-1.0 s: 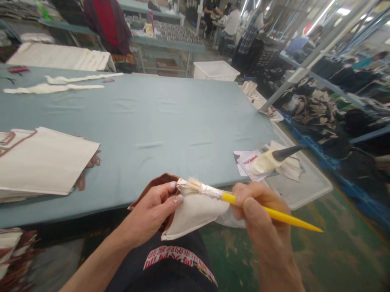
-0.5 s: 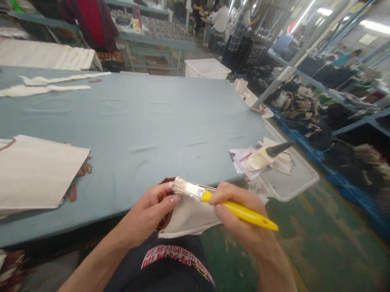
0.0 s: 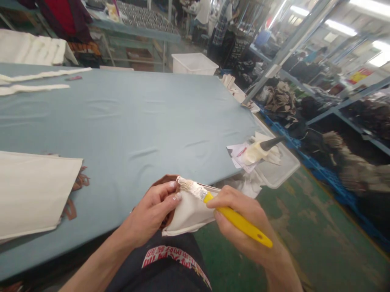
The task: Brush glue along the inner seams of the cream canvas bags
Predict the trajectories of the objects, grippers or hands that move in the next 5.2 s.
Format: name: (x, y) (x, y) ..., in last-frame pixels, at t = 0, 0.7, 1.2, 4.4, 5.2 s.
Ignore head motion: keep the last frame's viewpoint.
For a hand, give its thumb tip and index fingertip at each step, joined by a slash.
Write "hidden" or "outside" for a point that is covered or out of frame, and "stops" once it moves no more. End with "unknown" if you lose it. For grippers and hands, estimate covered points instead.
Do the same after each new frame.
yellow-handled glue brush: (221, 208) (202, 230) (183, 236) (264, 166) (272, 139)
cream canvas bag with brown trim: (189, 211) (169, 210) (157, 211) (207, 165) (209, 150)
left hand: (190, 195)/(186, 202) (170, 199)/(168, 201) (167, 211)/(164, 217) (204, 156)/(195, 166) (206, 144)/(207, 150)
right hand: (219, 211)/(208, 212) (201, 228)/(183, 225) (172, 222)/(162, 219) (259, 161)/(256, 163) (281, 137)/(267, 137)

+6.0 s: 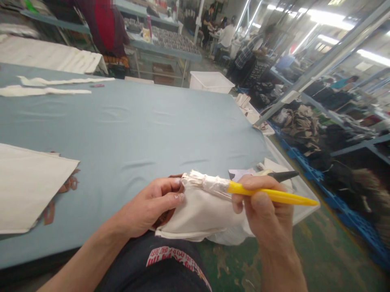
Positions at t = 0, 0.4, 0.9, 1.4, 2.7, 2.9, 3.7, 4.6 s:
yellow-handled glue brush: (247, 191) (258, 191) (258, 200) (244, 198) (247, 187) (249, 188) (249, 184) (235, 172)
cream canvas bag with brown trim: (198, 211) (201, 211) (190, 185) (189, 181) (190, 171) (189, 171) (208, 196) (204, 200)
left hand: (191, 198)/(188, 205) (198, 202)/(197, 205) (187, 206)/(189, 227) (186, 199)/(194, 213) (189, 191)/(196, 200) (190, 192)/(198, 199) (201, 200)/(205, 212) (214, 200)/(209, 195)
right hand: (257, 192)/(244, 188) (268, 195)/(253, 189) (268, 188)/(255, 196) (250, 187)/(241, 195) (250, 174)/(243, 186) (248, 177)/(244, 186) (239, 184)/(236, 175) (237, 167)/(225, 168)

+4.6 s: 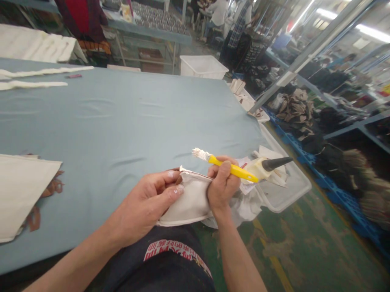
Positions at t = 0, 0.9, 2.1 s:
yellow-handled glue brush: (224, 165) (217, 162) (256, 162)
cream canvas bag with brown trim: (189, 199) (186, 184) (211, 198)
left hand: (197, 200)/(193, 194) (182, 176)/(174, 185) (177, 178)/(185, 189)
right hand: (225, 160)/(214, 161) (219, 159)/(210, 158) (279, 160)/(256, 163)

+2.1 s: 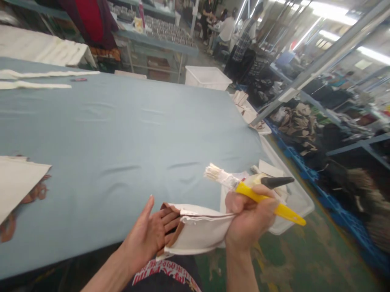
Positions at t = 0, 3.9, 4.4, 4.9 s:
yellow-handled glue brush: (251, 193) (266, 210) (270, 209) (267, 220)
cream canvas bag with brown trim: (198, 229) hidden (172, 196) (178, 202)
right hand: (277, 197)/(251, 194) (260, 203)/(263, 204) (263, 201)/(265, 201) (269, 212)/(269, 213)

